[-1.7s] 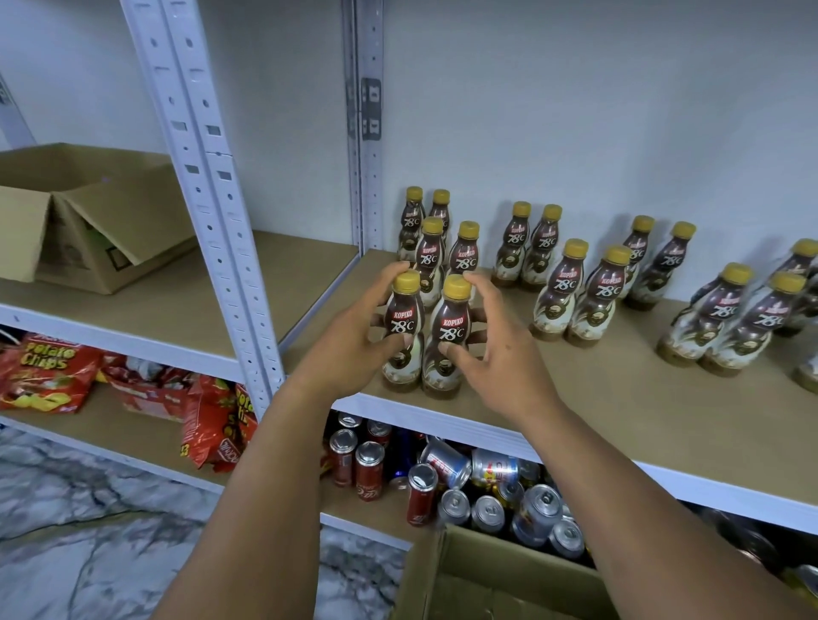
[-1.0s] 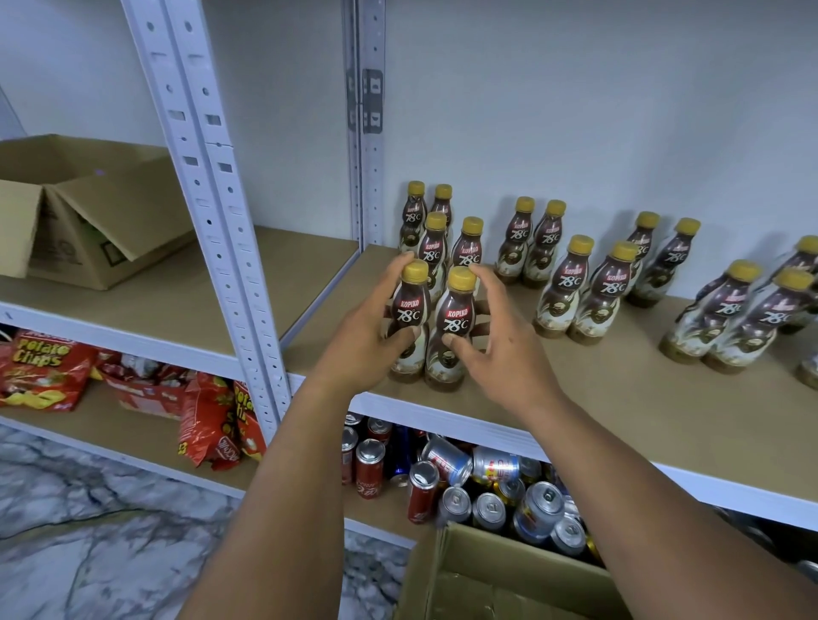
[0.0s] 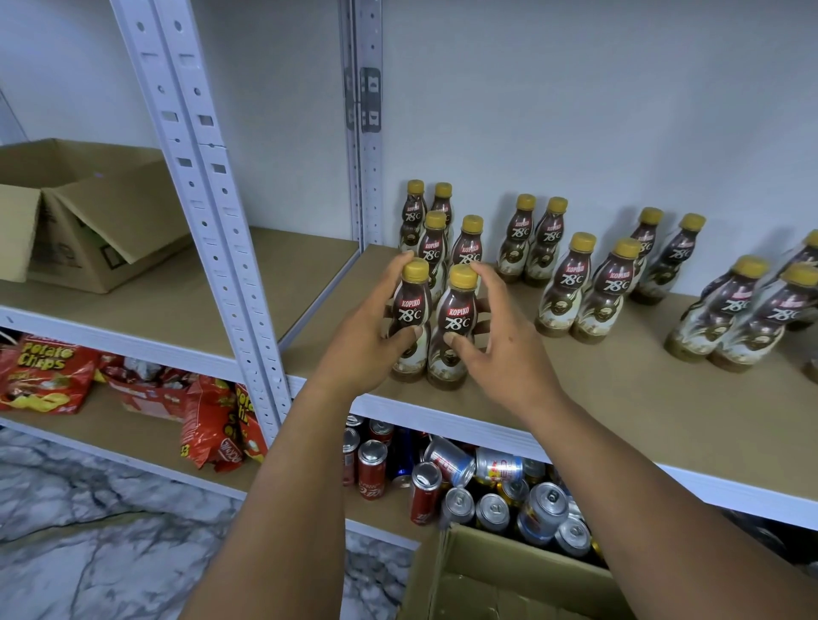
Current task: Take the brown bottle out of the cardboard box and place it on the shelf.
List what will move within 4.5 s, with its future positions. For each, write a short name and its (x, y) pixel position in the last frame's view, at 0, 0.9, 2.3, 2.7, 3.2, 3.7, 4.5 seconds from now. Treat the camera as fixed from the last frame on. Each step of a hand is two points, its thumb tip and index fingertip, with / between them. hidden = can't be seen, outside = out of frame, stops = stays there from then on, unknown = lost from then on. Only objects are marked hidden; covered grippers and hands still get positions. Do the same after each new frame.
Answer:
brown coffee bottle with yellow cap: (410, 321) (409, 320) (383, 326) stops
brown coffee bottle with yellow cap: (454, 327) (452, 326) (433, 338) stops
left hand: (414, 333)/(410, 255) (415, 329)/(409, 250) outside/(516, 607) outside/(518, 619) outside/(496, 611) outside/(516, 594) (694, 547)/(695, 514)
right hand: (450, 335)/(474, 263) (447, 335)/(471, 263) outside outside outside outside (817, 573)/outside

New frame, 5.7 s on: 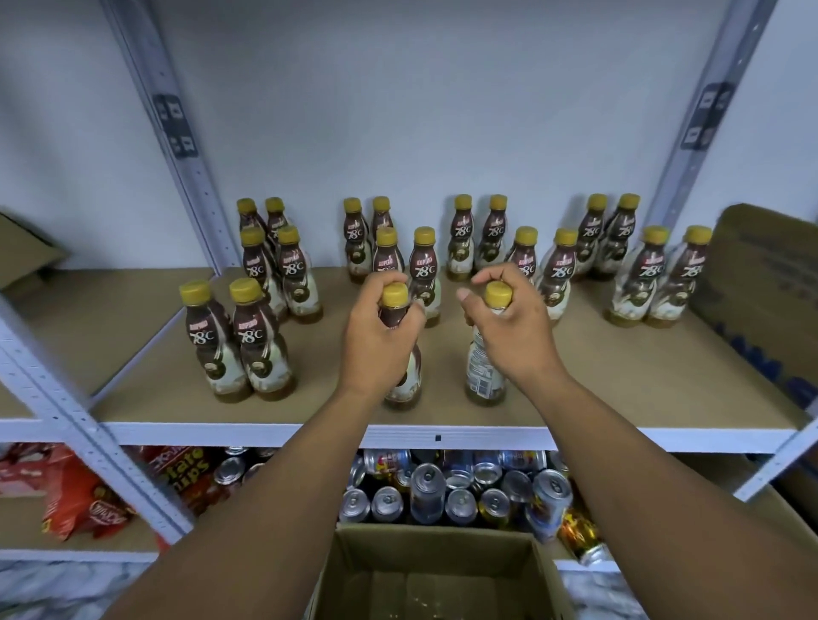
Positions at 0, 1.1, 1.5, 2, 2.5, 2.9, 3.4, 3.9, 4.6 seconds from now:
brown coffee bottle with yellow cap: (488, 345) (490, 340) (488, 338) (484, 338) (479, 338) (479, 338) (475, 339) (462, 339) (452, 337)
left hand: (418, 304)/(413, 282) (421, 346)/(360, 287) (420, 343)/(377, 277) (411, 349)/(382, 280) (410, 344)/(394, 277) (411, 343)/(393, 272) (412, 341)/(393, 269) (415, 342)/(400, 275) (414, 340)/(398, 275)
right hand: (461, 289)/(474, 284) (485, 345)/(525, 300) (482, 347)/(511, 292) (468, 344)/(507, 287) (470, 341)/(504, 274) (475, 346)/(504, 272) (465, 343)/(499, 273) (457, 347)/(480, 278) (443, 342)/(468, 277)

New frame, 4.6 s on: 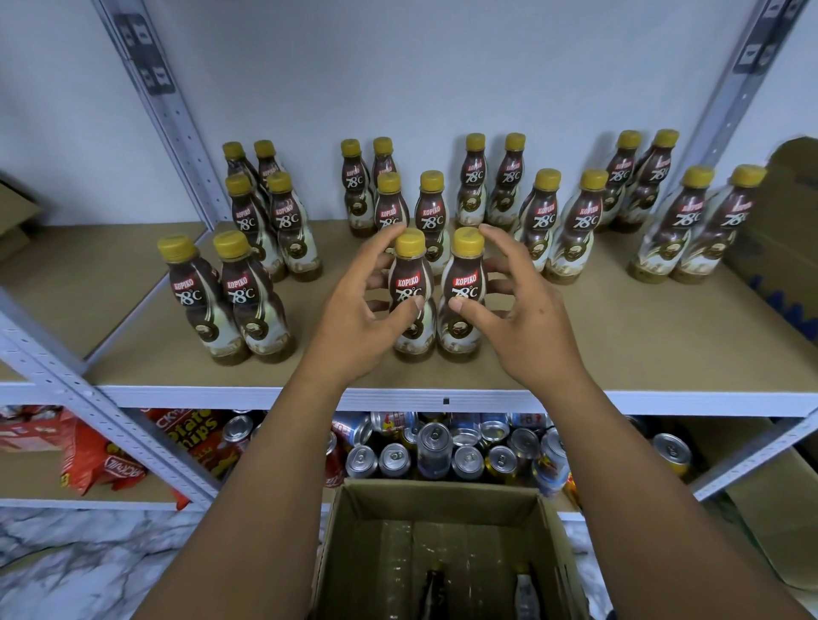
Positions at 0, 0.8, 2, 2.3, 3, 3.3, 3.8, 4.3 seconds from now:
brown coffee bottle with yellow cap: (433, 594) (433, 594) (433, 594) (433, 594) (433, 594) (433, 594) (433, 594) outside
brown coffee bottle with yellow cap: (527, 594) (527, 594) (527, 594) (527, 594) (527, 594) (527, 594) (527, 594) outside
left hand: (421, 299)/(402, 226) (420, 298)/(395, 221) (418, 298)/(396, 222) (418, 299)/(396, 223) (424, 309)/(377, 223) (410, 373)/(368, 308) (417, 530)/(410, 473) (441, 601)/(439, 571)
right hand: (453, 302)/(482, 227) (457, 309)/(483, 227) (455, 309)/(484, 222) (455, 307)/(483, 224) (453, 311)/(501, 221) (458, 372)/(485, 320) (462, 551)/(471, 490) (501, 602)/(508, 584)

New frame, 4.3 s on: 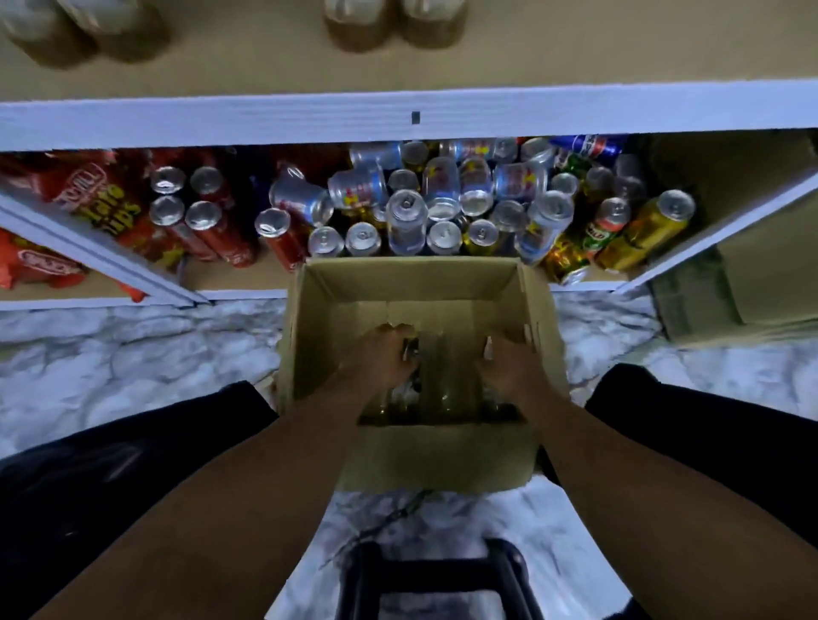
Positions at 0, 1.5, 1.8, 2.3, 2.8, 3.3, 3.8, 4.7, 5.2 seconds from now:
brown coffee bottle with yellow cap: (406, 377) (388, 261) (452, 169) outside outside outside outside outside outside
brown coffee bottle with yellow cap: (496, 381) (514, 287) (628, 221) outside outside outside outside outside outside
left hand: (415, 358)/(414, 336) (428, 246)/(388, 160) (556, 130)/outside outside outside outside outside outside outside
right hand: (473, 355)/(480, 342) (510, 261)/(557, 213) (699, 162)/outside outside outside outside outside outside outside

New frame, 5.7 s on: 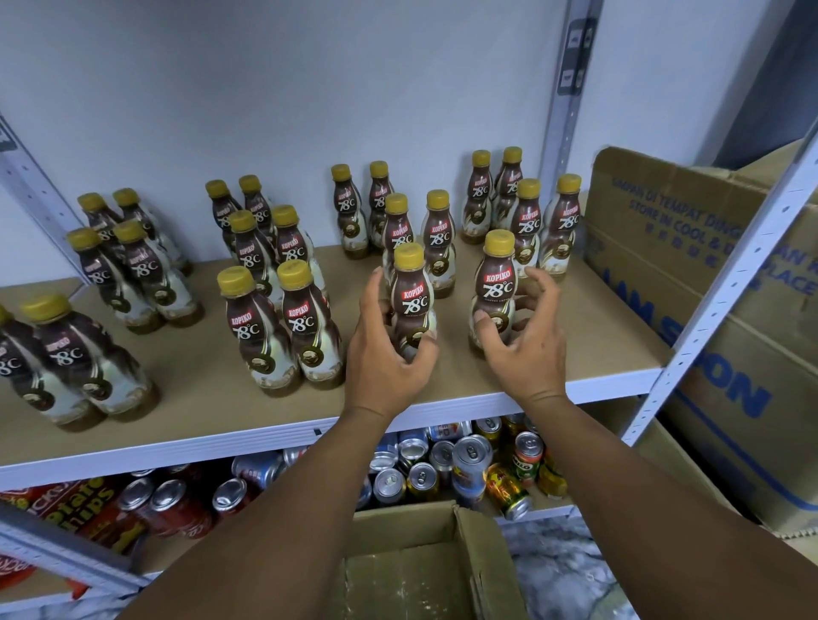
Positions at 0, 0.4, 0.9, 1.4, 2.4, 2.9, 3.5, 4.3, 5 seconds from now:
brown coffee bottle with yellow cap: (493, 294) (486, 296) (469, 300) (469, 301) (469, 302) (470, 304) (470, 304) (462, 320) (462, 320)
left hand: (428, 333)/(377, 268) (429, 334)/(378, 269) (440, 336)/(385, 270) (440, 338)/(386, 270) (443, 328)/(386, 245) (431, 321)/(411, 239) (440, 338)/(390, 243) (243, 537)/(235, 477) (16, 366)/outside
right hand: (480, 315)/(525, 269) (477, 321)/(516, 272) (462, 327)/(496, 280) (461, 327)/(494, 285) (464, 317)/(514, 239) (462, 315)/(476, 235) (464, 323)/(495, 232) (286, 519)/(316, 477) (42, 359)/(26, 274)

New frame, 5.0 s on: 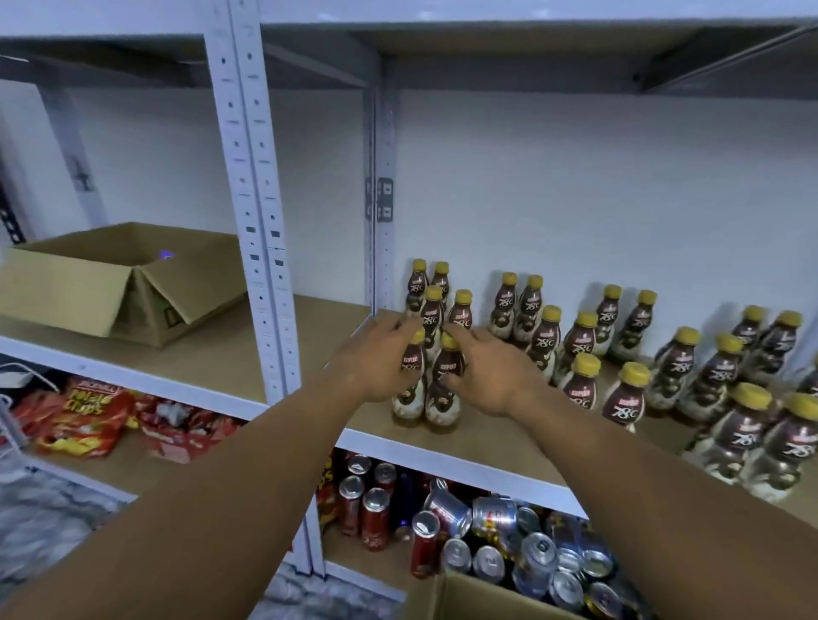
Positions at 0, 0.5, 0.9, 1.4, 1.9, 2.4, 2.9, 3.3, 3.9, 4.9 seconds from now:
brown coffee bottle with yellow cap: (409, 378) (410, 379) (407, 377) (377, 373) (368, 369) stops
brown coffee bottle with yellow cap: (445, 382) (444, 383) (441, 382) (411, 376) (402, 373) stops
left hand: (417, 371)/(422, 313) (415, 381)/(422, 317) (413, 377)/(420, 318) (383, 373)/(388, 313) (373, 372)/(379, 313) (373, 372)/(377, 313) (373, 367)/(372, 307) (371, 366)/(375, 312) (370, 367)/(375, 312) (368, 351)/(374, 315)
right hand: (443, 373)/(446, 316) (443, 384)/(447, 322) (441, 383)/(442, 323) (408, 377)/(411, 320) (398, 377)/(400, 319) (399, 376)/(399, 318) (395, 358)/(405, 318) (398, 359)/(402, 322) (394, 359)/(402, 322) (401, 343)/(402, 320)

